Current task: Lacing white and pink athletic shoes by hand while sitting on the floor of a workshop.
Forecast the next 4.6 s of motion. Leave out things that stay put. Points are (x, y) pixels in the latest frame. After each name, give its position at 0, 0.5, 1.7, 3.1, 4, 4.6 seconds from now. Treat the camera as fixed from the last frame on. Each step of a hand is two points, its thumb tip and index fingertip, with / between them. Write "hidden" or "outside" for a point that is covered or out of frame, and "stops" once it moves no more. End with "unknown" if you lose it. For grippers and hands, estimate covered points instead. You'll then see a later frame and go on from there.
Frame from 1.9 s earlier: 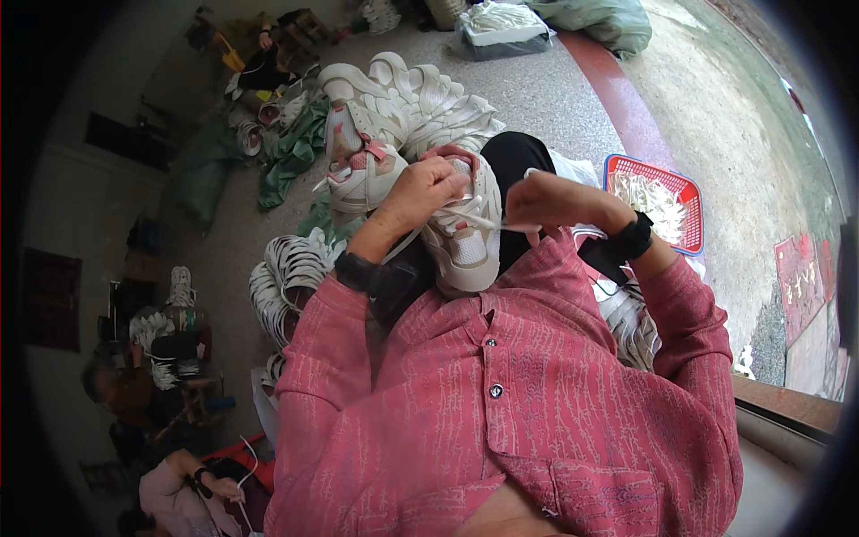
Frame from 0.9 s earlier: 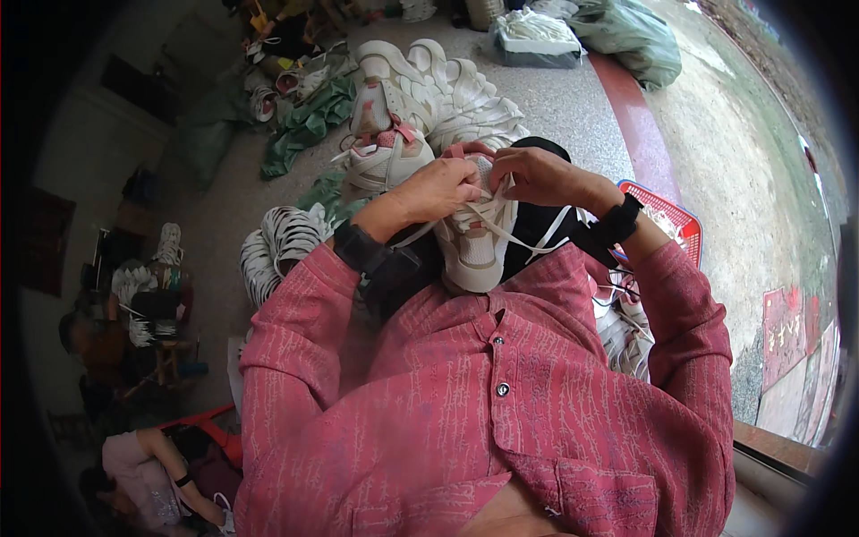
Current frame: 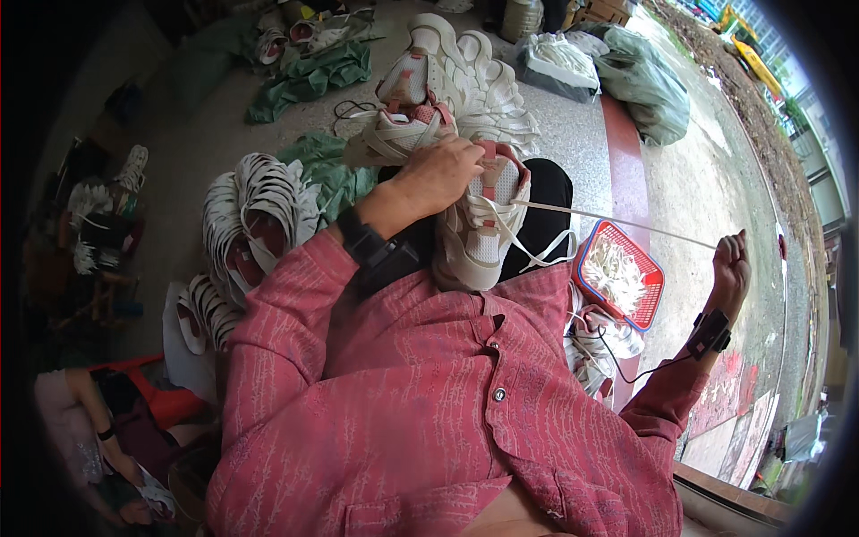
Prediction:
white and pink sneaker: (481, 222) (482, 221) (478, 221) (526, 219) (484, 223) (483, 218)
white shoelace: (517, 209) (492, 213) (489, 212) (483, 192) (499, 223) (430, 204)
left hand: (480, 170)/(481, 158) (502, 168)/(505, 164) (477, 198)/(502, 168) (300, 113)/(333, 121) (486, 217)/(493, 201) (175, 234)/(194, 268)
right hand: (743, 232)/(742, 231) (519, 212)/(516, 203) (510, 199)/(509, 193) (539, 35)/(500, 29) (510, 187)/(512, 185) (501, 175)/(497, 152)

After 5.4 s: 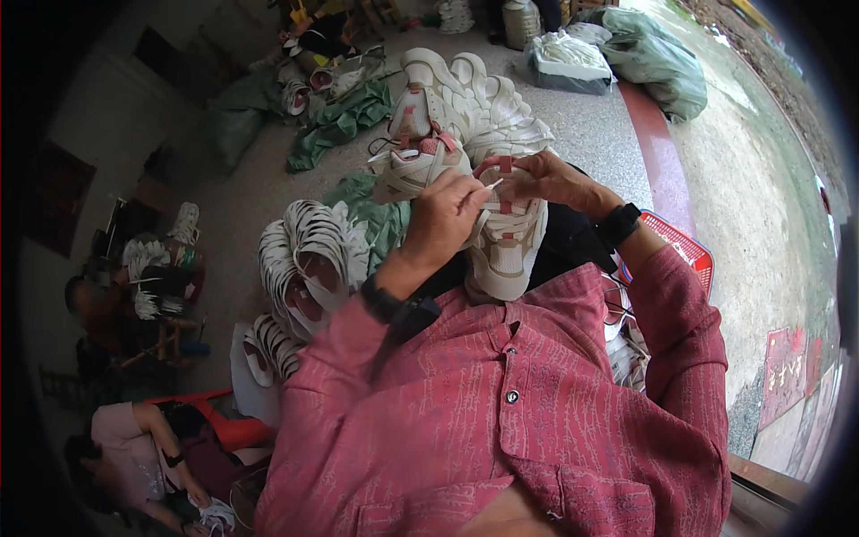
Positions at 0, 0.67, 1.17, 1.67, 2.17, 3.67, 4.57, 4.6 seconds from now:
white shoelace: (494, 201) (493, 215) (495, 219) (505, 221) (515, 225) (500, 228) (526, 211) (520, 212)
left hand: (485, 193)/(480, 190) (487, 202)/(486, 201) (499, 203)/(498, 206) (500, 206)/(498, 200) (502, 207)/(505, 173) (498, 210)/(511, 172) (462, 212)/(455, 203) (462, 222)/(454, 211)
right hand: (509, 201)/(490, 181) (509, 188)/(497, 178) (508, 188)/(491, 174) (525, 211)/(508, 185) (537, 210)/(536, 191) (517, 224)/(520, 210) (706, 217)/(709, 225) (702, 217)/(704, 221)

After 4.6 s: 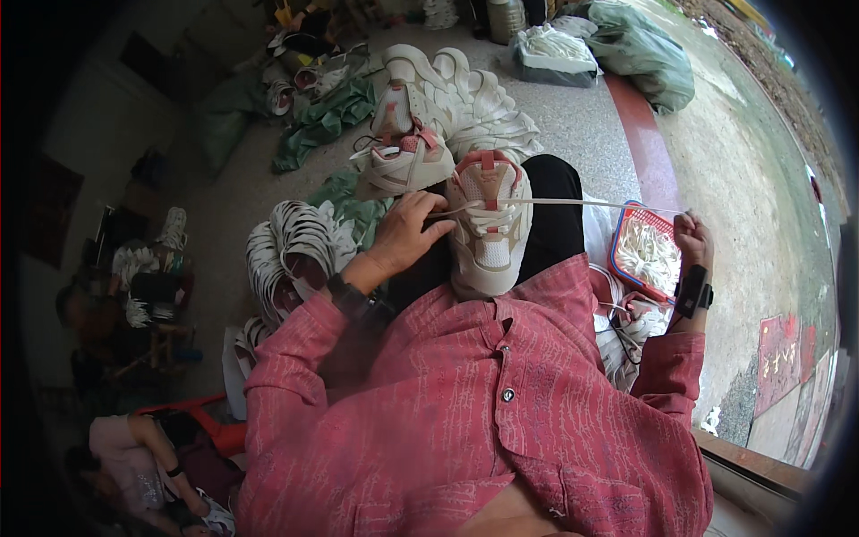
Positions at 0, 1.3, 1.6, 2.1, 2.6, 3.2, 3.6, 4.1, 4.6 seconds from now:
white shoelace: (507, 207) (500, 209) (500, 211) (504, 210) (509, 213) (510, 215) (492, 193) (480, 197) (497, 207)
left hand: (448, 218)/(440, 207) (506, 188)/(506, 185) (507, 188)/(504, 194) (509, 198)/(513, 196) (510, 200)/(515, 196) (510, 201)/(516, 198) (405, 112)/(409, 111) (430, 238)/(428, 241) (481, 183)/(488, 163)
right hand: (692, 210)/(695, 215) (546, 182)/(540, 186) (537, 200)/(530, 197) (528, 207)/(525, 211) (531, 208)/(529, 200) (524, 207)/(523, 186) (528, 198)/(528, 187) (531, 196)/(525, 187) (529, 199)/(529, 196)

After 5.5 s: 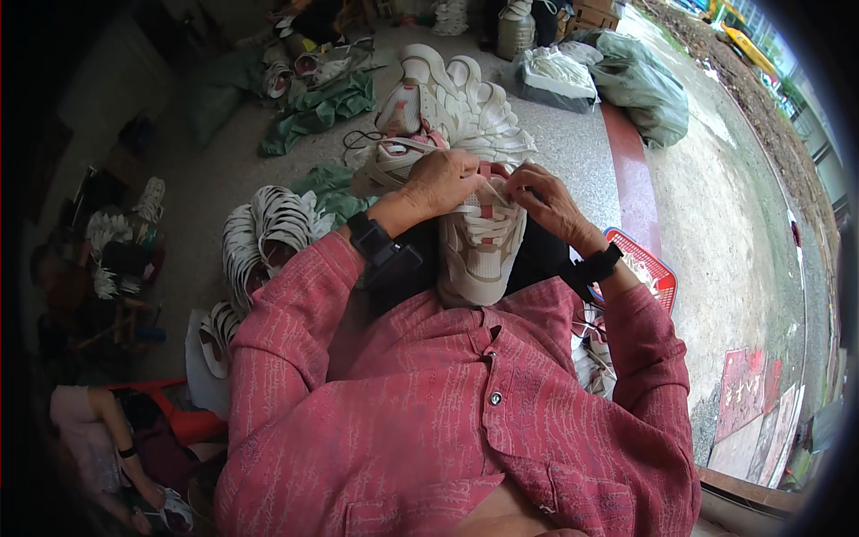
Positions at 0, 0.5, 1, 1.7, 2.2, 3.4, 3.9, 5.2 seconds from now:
white shoelace: (490, 215) (476, 215) (470, 213) (407, 223) (474, 216) (474, 222) (470, 226) (503, 205)
left hand: (481, 182)/(462, 183) (442, 230)/(439, 244) (333, 209)/(345, 207) (219, 234)/(230, 214) (436, 195)/(440, 198) (455, 206)/(451, 227) (463, 220)/(475, 170) (479, 195)/(491, 175)
right hand: (520, 193)/(513, 189) (519, 179)/(510, 188) (716, 261)/(704, 279) (484, 197)/(481, 194) (476, 203)/(471, 197) (472, 205)/(474, 203) (482, 202)/(482, 202) (681, 120)/(670, 110)

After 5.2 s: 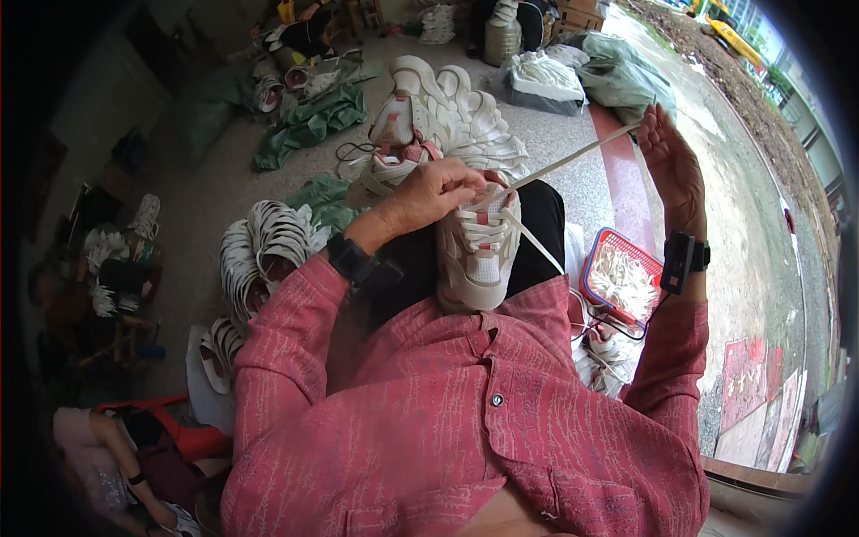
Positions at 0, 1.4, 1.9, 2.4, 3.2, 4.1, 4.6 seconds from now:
white shoelace: (499, 212) (483, 209) (483, 209) (489, 210) (486, 224) stops
left hand: (477, 203)/(487, 183) (302, 180)/(319, 177) (300, 165)/(317, 160) (280, 146)/(305, 125) (494, 197)/(502, 193) (499, 209)/(506, 206) (500, 211)/(507, 207)
right hand: (670, 121)/(659, 111) (652, 124)/(641, 115) (653, 129)/(639, 121) (635, 110)/(612, 91) (524, 212)/(521, 228) (525, 209)/(516, 221) (521, 211)/(515, 222)

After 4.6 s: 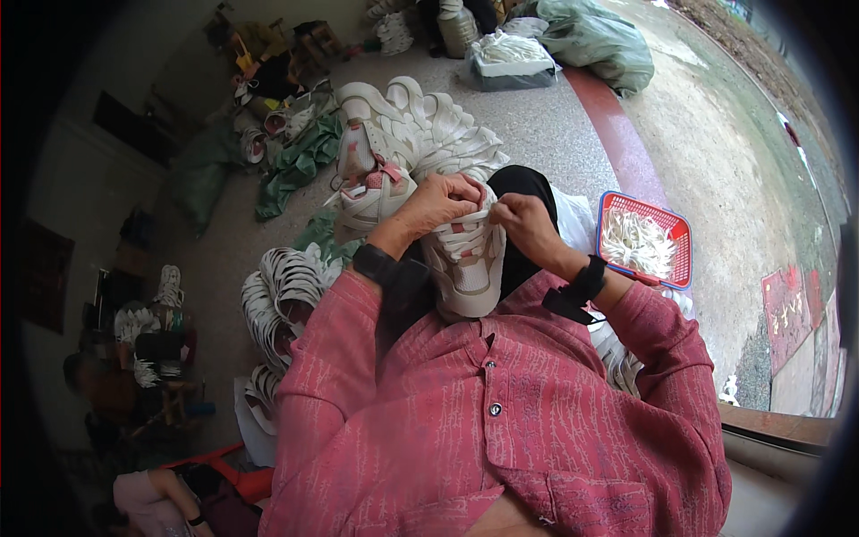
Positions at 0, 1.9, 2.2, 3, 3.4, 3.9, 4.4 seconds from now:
white shoelace: (464, 232) (474, 230) (457, 202) (441, 210) (445, 222) (463, 223) (464, 227)
left hand: (476, 211)/(482, 205) (472, 203)/(471, 200) (427, 195)/(427, 193) (344, 103)/(341, 104) (415, 240)/(407, 229) (452, 235)/(445, 222) (463, 202)/(472, 189)
right hand: (497, 205)/(496, 217) (508, 169)/(502, 191) (530, 160)/(499, 174) (457, 183)/(463, 193) (479, 194)/(470, 193) (489, 215)/(489, 208) (489, 194)/(492, 203)

